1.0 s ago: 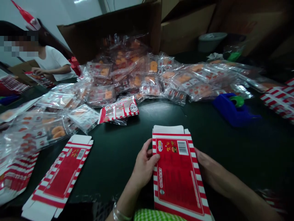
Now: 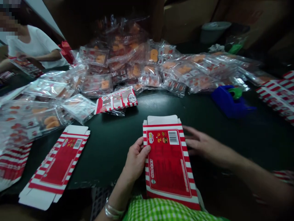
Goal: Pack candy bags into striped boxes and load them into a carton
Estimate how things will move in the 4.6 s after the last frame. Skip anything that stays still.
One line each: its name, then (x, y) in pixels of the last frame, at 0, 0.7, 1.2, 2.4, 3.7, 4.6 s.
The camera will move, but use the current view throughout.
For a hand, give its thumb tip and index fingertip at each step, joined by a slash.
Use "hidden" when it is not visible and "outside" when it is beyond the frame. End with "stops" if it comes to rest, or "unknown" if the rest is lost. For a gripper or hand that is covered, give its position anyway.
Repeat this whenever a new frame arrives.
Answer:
red and white striped box: (168, 163) (164, 160) (172, 184) (194, 160) (183, 163) (182, 166)
left hand: (153, 145)/(154, 138) (147, 144)/(144, 135) (133, 146)/(126, 128) (168, 115)/(163, 96) (170, 152)/(165, 139) (170, 138)/(163, 128)
right hand: (183, 139)/(174, 127) (197, 177)/(169, 142) (181, 193)/(161, 149) (201, 154)/(185, 142) (197, 149)/(183, 141) (200, 147)/(188, 129)

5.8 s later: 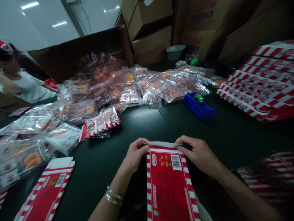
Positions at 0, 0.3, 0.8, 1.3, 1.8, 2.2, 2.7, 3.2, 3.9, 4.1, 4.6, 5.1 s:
red and white striped box: (170, 184) (170, 188) (169, 188) (173, 187) (177, 189) (175, 185) (176, 183) (174, 183) (172, 184) (174, 184) (178, 186) (177, 186)
left hand: (151, 146)/(148, 144) (152, 148)/(150, 147) (156, 146)/(151, 149) (162, 143)/(162, 148) (162, 154)/(159, 146) (157, 153)/(152, 145) (159, 154)/(153, 146) (157, 154)/(155, 145) (156, 154)/(155, 148) (155, 145)/(153, 147) (162, 153)/(159, 141) (161, 154)/(157, 138)
right hand: (176, 145)/(176, 147) (171, 144)/(171, 146) (173, 153)/(171, 154) (175, 150)/(177, 151) (180, 152)/(184, 158) (183, 155)/(171, 148) (176, 147)/(175, 154) (171, 146)/(176, 153) (172, 148)/(171, 152) (172, 149)/(173, 152) (168, 146)/(172, 151) (166, 145)/(172, 152)

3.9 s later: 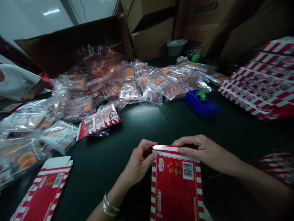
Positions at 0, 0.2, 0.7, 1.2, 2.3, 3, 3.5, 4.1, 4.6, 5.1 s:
red and white striped box: (176, 185) (178, 185) (182, 188) (181, 187) (175, 187) (171, 190) (171, 175) (170, 173) (175, 184) (174, 138)
piece of clear tape: hidden hidden hidden hidden hidden hidden hidden hidden (212, 117) (202, 149)
left hand: (159, 154)/(157, 148) (158, 145)/(156, 147) (164, 153)/(161, 140) (164, 154)/(160, 137) (155, 153)/(154, 148) (163, 150)/(163, 152) (161, 147)/(158, 152) (159, 147)/(157, 151) (152, 138)/(151, 139) (163, 152)/(172, 147)
right hand: (176, 148)/(174, 152) (175, 150)/(176, 152) (171, 147)/(175, 151) (169, 144)/(175, 151) (188, 147)/(190, 147) (184, 152)/(184, 155) (221, 97)/(217, 100) (215, 102)/(212, 102) (211, 108)/(208, 111) (208, 155)/(200, 163)

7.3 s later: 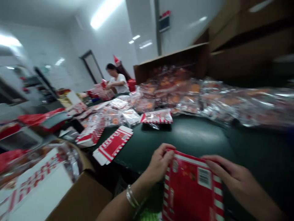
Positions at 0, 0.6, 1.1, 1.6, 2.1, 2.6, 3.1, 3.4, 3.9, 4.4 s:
red and white striped box: (193, 189) (186, 140) (164, 150) (164, 148) (166, 150) (168, 152) (156, 112) stops
red and white striped box: (113, 145) (113, 145) (113, 145) (113, 145) (113, 145) (113, 145) (114, 144) (116, 142) (119, 138) (182, 159)
left hand: (175, 151)/(175, 150) (175, 140)/(181, 134) (177, 164)/(184, 159) (187, 153)/(188, 141) (186, 146)/(189, 138) (129, 141)/(127, 133) (127, 142)/(125, 140) (118, 135)/(116, 133) (115, 127)/(114, 126) (160, 145)/(155, 133)
right hand: (205, 161)/(201, 162) (207, 138)/(199, 131) (189, 165)/(190, 141) (182, 171)/(190, 141) (186, 171)/(189, 147) (170, 163)/(162, 139) (145, 127)/(140, 115) (148, 144)/(143, 136) (151, 143)/(149, 137) (169, 147)/(175, 153)

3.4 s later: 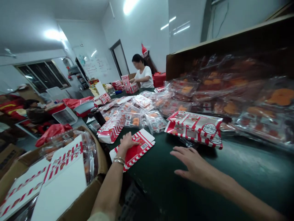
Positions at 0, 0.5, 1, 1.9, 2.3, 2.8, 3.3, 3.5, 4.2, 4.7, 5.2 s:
red and white striped box: (133, 147) (137, 147) outside (243, 192) (242, 207) outside outside outside outside outside outside
left hand: (137, 140)/(135, 136) (135, 133)/(134, 130) (207, 193)/(196, 164) (235, 186)/(214, 162) (221, 181)/(202, 160) (227, 202)/(207, 172) outside/(201, 181) outside/(207, 187) (231, 203)/(206, 173) (232, 202)/(227, 196) (230, 202)/(230, 199)
right hand: (178, 171)/(170, 155) (187, 178)/(180, 161) (239, 220)/outside (236, 183)/(218, 170) (293, 202)/(247, 169) (270, 213)/(249, 194) outside/(248, 203) outside outside outside outside

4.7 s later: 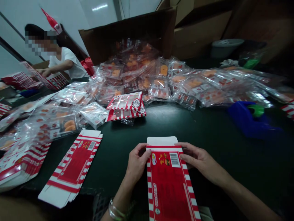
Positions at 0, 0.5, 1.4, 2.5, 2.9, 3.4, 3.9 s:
red and white striped box: (169, 181) (172, 188) (175, 195) (175, 191) (178, 194) (180, 200) (179, 206)
left hand: (152, 149)/(150, 147) (152, 149)/(152, 148) (163, 151)/(163, 152) (156, 148)/(159, 150) (157, 156)/(156, 147) (161, 159)/(161, 156) (162, 157)/(160, 159)
right hand: (179, 153)/(172, 146) (178, 149)/(178, 148) (173, 152)/(175, 154) (178, 156)/(175, 162) (180, 159)/(179, 166) (168, 156)/(173, 167) (197, 168)/(190, 167)

